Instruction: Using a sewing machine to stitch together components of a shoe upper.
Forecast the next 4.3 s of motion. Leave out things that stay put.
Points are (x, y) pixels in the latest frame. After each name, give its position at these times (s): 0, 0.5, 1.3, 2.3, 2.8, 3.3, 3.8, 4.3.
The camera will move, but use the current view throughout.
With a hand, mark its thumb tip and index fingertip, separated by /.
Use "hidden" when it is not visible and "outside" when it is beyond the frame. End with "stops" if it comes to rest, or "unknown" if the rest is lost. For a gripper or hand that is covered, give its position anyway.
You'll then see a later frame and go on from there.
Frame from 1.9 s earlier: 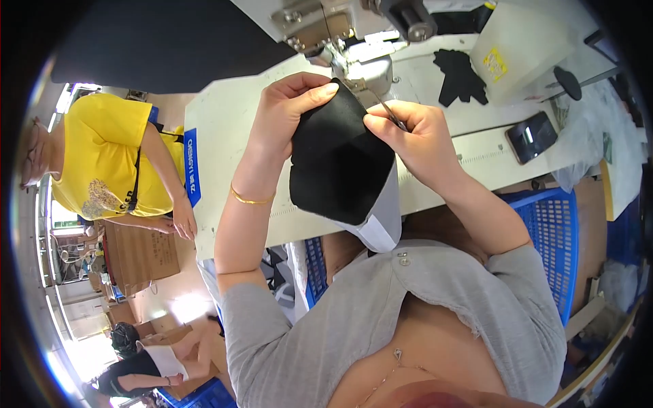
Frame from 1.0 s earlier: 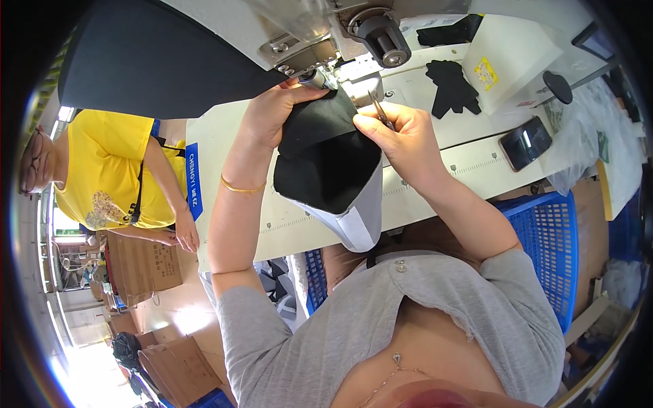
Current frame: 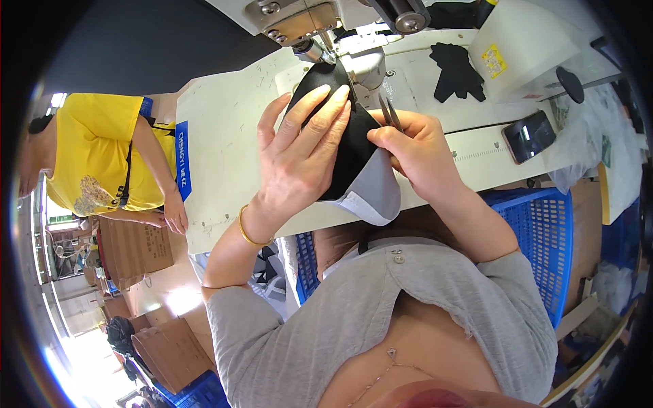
grey and black shoe upper: (352, 153) (343, 144) (339, 126) (313, 204) (338, 196) (310, 175) (311, 184) (265, 169)
metal thread snips: (390, 114) (372, 105) (371, 76) (418, 156) (376, 153) (439, 96) (461, 39) hidden
stack of black fabric pieces: hidden hidden hidden hidden hidden hidden (382, 26) (370, 32)
left hand: (332, 134)/(343, 109) (316, 119)/(333, 95) (312, 97)/(307, 65) (296, 183)/(304, 174) (315, 183)/(323, 175) (305, 129)/(308, 131) (304, 141)/(307, 147) (242, 149)/(241, 150)
right hand: (373, 134)/(357, 124) (354, 117)/(344, 120) (352, 83)/(371, 108) (395, 162)/(403, 134) (355, 157)/(357, 148) (422, 92)/(423, 84) (453, 40)/(459, 37) (380, 28)/(377, 18)

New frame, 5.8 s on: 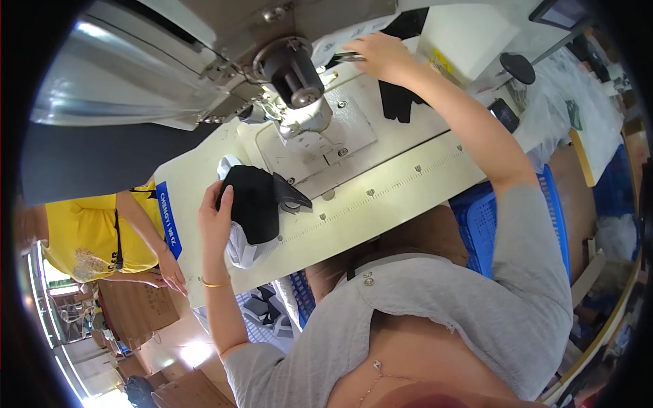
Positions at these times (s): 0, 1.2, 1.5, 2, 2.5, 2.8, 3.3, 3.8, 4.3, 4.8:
metal thread snips: (350, 57) (424, 149) (431, 170) (474, 211) (558, 107) (558, 114) (577, 106) (438, 152) (421, 133) (405, 117)
stack of black fabric pieces: (333, 62) (395, 163) (378, 163) (383, 148) (391, 163) (380, 170) (377, 172) (394, 195) (390, 212) (390, 166)
white rubber band: hidden (404, 185) (387, 176) (456, 227) hidden hidden hidden hidden hidden hidden
left hand: (229, 190)/(222, 185) (382, 150)/(396, 141) (366, 146)/(384, 143) (357, 135)/(379, 122) (364, 148)/(393, 133) (354, 157)/(384, 142) (348, 160)/(382, 140) (353, 180)/(404, 163) (382, 185)/(415, 187) (349, 155)/(374, 152)
right hand: (359, 62)/(351, 50) (404, 162)/(407, 139) (405, 173)/(405, 163) (461, 226)/(464, 221) (549, 108)/(551, 109) (547, 110)/(549, 110) (578, 108)/(576, 97) (426, 186)/(408, 112) (409, 196)/(372, 161) (395, 155)/(387, 133)

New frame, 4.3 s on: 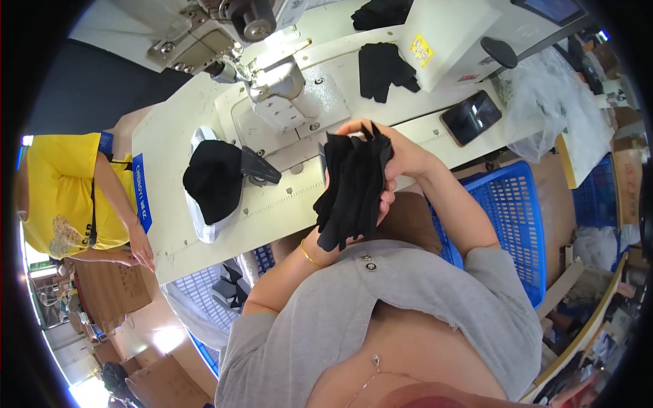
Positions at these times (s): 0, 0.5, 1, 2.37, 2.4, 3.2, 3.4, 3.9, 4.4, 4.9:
grey and black shoe upper: (216, 182) (216, 182) (216, 182) (216, 182) (216, 182) (216, 182) (216, 182) (225, 176) (219, 192) (274, 218)
metal thread snips: (390, 109) (375, 93) (356, 70) (354, 94) (356, 93) (361, 92) (334, 71) (340, 65) (360, 67) (279, 164)
stack of black fabric pieces: (353, 187) (357, 142) (345, 119) (336, 106) (337, 106) (324, 111) stops
single black fabric piece: hidden hidden hidden hidden hidden hidden hidden (332, 98) (326, 102) (269, 222)
left hand: (347, 160)/(381, 164) (316, 130)/(343, 129) (362, 124)/(345, 116) (361, 152)/(331, 115) (362, 156)/(329, 119) (339, 168)/(333, 141) (266, 166)/(258, 147) (206, 164)/(192, 162) (188, 177)/(188, 180) (244, 189)/(251, 185)
right hand: (374, 172)/(338, 136) (362, 130)/(357, 110) (342, 111)/(335, 86) (338, 96)/(355, 76) (336, 101)/(355, 80) (340, 96)/(347, 83) (318, 83)/(333, 67) (322, 67)/(329, 61) (337, 78)/(341, 77) (263, 175)/(266, 177)

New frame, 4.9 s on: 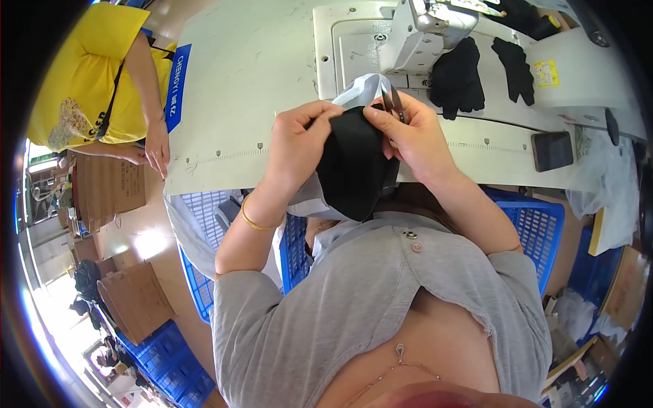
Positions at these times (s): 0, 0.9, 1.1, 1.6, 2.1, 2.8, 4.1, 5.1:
grey and black shoe upper: (345, 158) (364, 152) (364, 156) (364, 158) (369, 160) (358, 156) (340, 115) (345, 38)
metal thread snips: (394, 106) (410, 114) (414, 112) (413, 121) (407, 123) (416, 126) (436, 117) (466, 67)
single black fabric piece: (352, 163) (363, 157) (362, 161) (359, 161) (365, 159) (352, 157) (346, 115) (352, 28)
left hand: (333, 115)/(342, 114) (353, 115)/(349, 113) (355, 122)/(350, 118) (338, 109)/(340, 120) (359, 117)/(355, 115) (352, 118)/(345, 113) (358, 70)/(356, 67) outside
right hand: (371, 110)/(370, 113) (391, 123)/(392, 124) (392, 113)/(395, 98) (388, 130)/(394, 124) (384, 128)/(389, 124) (389, 137)/(391, 133) (405, 116)/(401, 118) (433, 53)/(421, 66)

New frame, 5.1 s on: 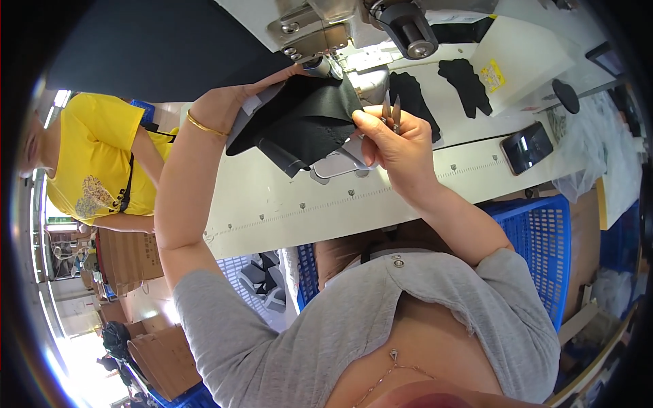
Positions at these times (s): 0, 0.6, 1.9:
grey and black shoe upper: (296, 122) (297, 119) (298, 96)
single black fabric piece: (301, 110) (301, 109) (284, 86)
left hand: (272, 51)/(277, 39) (270, 64)/(269, 52) (339, 130)/(355, 103)

